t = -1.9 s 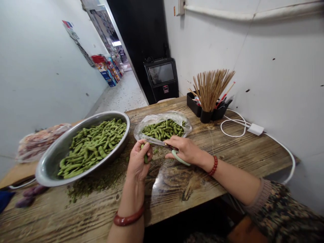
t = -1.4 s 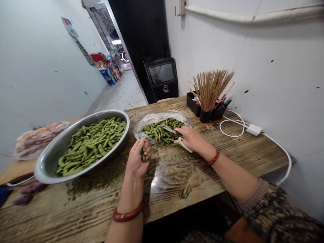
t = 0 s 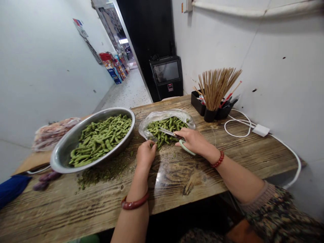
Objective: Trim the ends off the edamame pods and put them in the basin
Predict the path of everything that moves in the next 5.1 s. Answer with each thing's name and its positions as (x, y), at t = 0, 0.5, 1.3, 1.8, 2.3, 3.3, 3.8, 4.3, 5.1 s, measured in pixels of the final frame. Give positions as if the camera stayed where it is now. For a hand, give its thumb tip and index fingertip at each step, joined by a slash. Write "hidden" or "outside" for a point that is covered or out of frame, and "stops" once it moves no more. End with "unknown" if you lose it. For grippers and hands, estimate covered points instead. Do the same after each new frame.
scissors with pale green handles: (179, 139) (176, 140) (171, 144) (172, 144) (175, 143) (173, 145) (176, 141) (177, 138) (182, 131)
handful of green edamame pods: (151, 145) (151, 148) (153, 144) (153, 144) (149, 149) (151, 149) (144, 148) hidden hidden
left hand: (157, 145)/(157, 145) (158, 140)/(158, 138) (163, 142)/(163, 140) (164, 143)/(163, 141) (154, 139)/(152, 139) (157, 140)/(154, 139) (146, 138)/(145, 139) (106, 120)/(103, 117) (168, 131)/(168, 125)
right hand: (177, 145)/(174, 136) (172, 148)/(170, 138) (170, 158)/(164, 140) (170, 156)/(166, 141) (169, 151)/(168, 137) (167, 154)/(167, 143) (168, 148)/(169, 139) (170, 145)/(170, 136) (173, 134)/(173, 126)

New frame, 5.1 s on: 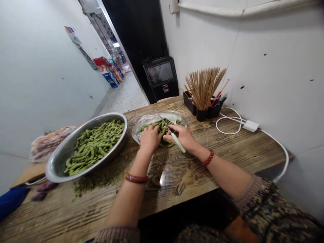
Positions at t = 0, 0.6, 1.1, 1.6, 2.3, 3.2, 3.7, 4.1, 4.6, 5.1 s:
scissors with pale green handles: (172, 133) (172, 132) (170, 138) (169, 139) (165, 148) (163, 149) (166, 144) (163, 148) (164, 148) (166, 143)
handful of green edamame pods: hidden (146, 139) (145, 143) (145, 144) (146, 144) (147, 149) (143, 143) (141, 145) (147, 146) (137, 146)
left hand: (161, 133)/(161, 128) (149, 140)/(149, 137) (147, 144)/(148, 142) (148, 145)/(149, 143) (148, 146)/(151, 142) (154, 148)/(155, 146) (147, 145)/(146, 143) (145, 146)/(144, 144) (150, 147)/(149, 146) (135, 143)/(136, 142)
right hand: (163, 137)/(163, 129) (164, 137)/(164, 129) (163, 143)/(162, 135) (162, 144)/(161, 136) (160, 157)/(157, 144) (161, 160)/(158, 147) (160, 153)/(159, 142) (160, 161)/(157, 144) (159, 159)/(156, 145) (160, 151)/(159, 140)

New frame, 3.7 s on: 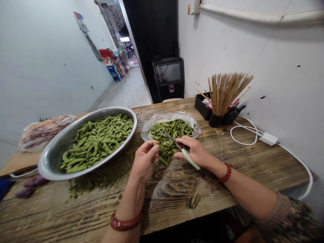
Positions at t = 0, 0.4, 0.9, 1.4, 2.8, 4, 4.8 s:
scissors with pale green handles: (181, 148) (177, 152) (179, 152) (182, 146) (179, 150) (176, 153) (180, 154)
handful of green edamame pods: (156, 144) (155, 145) (161, 147) (149, 146) (156, 146) (157, 149) (163, 149)
left hand: (161, 146)/(159, 144) (159, 147)/(156, 144) (165, 149)/(162, 147) (148, 142)/(147, 142) (161, 146)/(161, 146) (166, 150)/(165, 148) (166, 152)/(163, 151)
right hand: (174, 157)/(173, 144) (173, 166)/(170, 146) (173, 164)/(169, 148) (175, 155)/(173, 142) (174, 162)/(171, 147) (174, 163)/(170, 149) (173, 164)/(171, 153)

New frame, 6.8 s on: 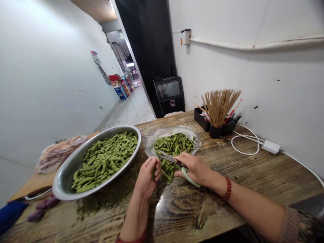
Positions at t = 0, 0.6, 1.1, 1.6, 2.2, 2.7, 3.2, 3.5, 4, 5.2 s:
handful of green edamame pods: (153, 171) (154, 168) (155, 166) (157, 166) (156, 165) (155, 169) (157, 168) (157, 168) (152, 168) hidden
left hand: (159, 159)/(160, 164) (167, 171)/(166, 170) (163, 162)/(160, 161) (167, 164)/(167, 164) (165, 163)/(162, 164) (161, 161)/(159, 160) (164, 162)/(163, 162) (162, 161)/(159, 163) (154, 159)/(154, 162) (166, 170)/(169, 167)
right hand: (176, 175)/(173, 160) (177, 174)/(173, 160) (176, 176)/(174, 161) (176, 180)/(174, 168) (177, 176)/(176, 165) (178, 176)/(173, 158) (177, 176)/(172, 162) (177, 176)/(173, 165) (178, 171)/(174, 158) (179, 171)/(175, 158)

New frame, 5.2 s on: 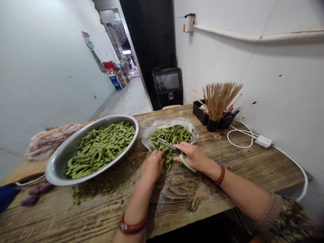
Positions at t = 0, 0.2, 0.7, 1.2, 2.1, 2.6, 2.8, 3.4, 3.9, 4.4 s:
handful of green edamame pods: hidden hidden (156, 150) (152, 153) (155, 156) (151, 158) (152, 159) (157, 158) (152, 159) (154, 158)
left hand: (163, 160)/(165, 157) (161, 158)/(165, 158) (159, 150)/(160, 148) (161, 152)/(157, 151) (166, 155)/(166, 153) (158, 150)/(155, 150) (158, 150)/(155, 149) (163, 152)/(160, 152) (155, 148)/(154, 151) (172, 163)/(171, 164)
right hand: (175, 161)/(172, 148) (175, 160)/(172, 148) (174, 159)/(173, 149) (174, 164)/(171, 150) (172, 169)/(169, 157) (173, 165)/(170, 148) (172, 168)/(169, 148) (173, 165)/(171, 153) (174, 160)/(173, 149) (174, 161)/(172, 149)

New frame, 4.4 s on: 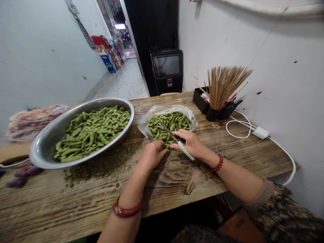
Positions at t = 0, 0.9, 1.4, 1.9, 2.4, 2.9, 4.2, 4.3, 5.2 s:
left hand: (168, 151)/(167, 151) (158, 137)/(160, 136) (163, 140)/(160, 138) (165, 142)/(163, 141) (167, 143)/(163, 142) (166, 142)/(162, 142) (163, 139)/(160, 140) (162, 139)/(160, 140) unknown
right hand: (171, 148)/(169, 136) (171, 150)/(169, 138) (170, 154)/(166, 136) (170, 158)/(165, 139) (170, 155)/(167, 140) (169, 154)/(167, 142) (170, 154)/(166, 139) (170, 154)/(167, 139) (172, 147)/(171, 135)

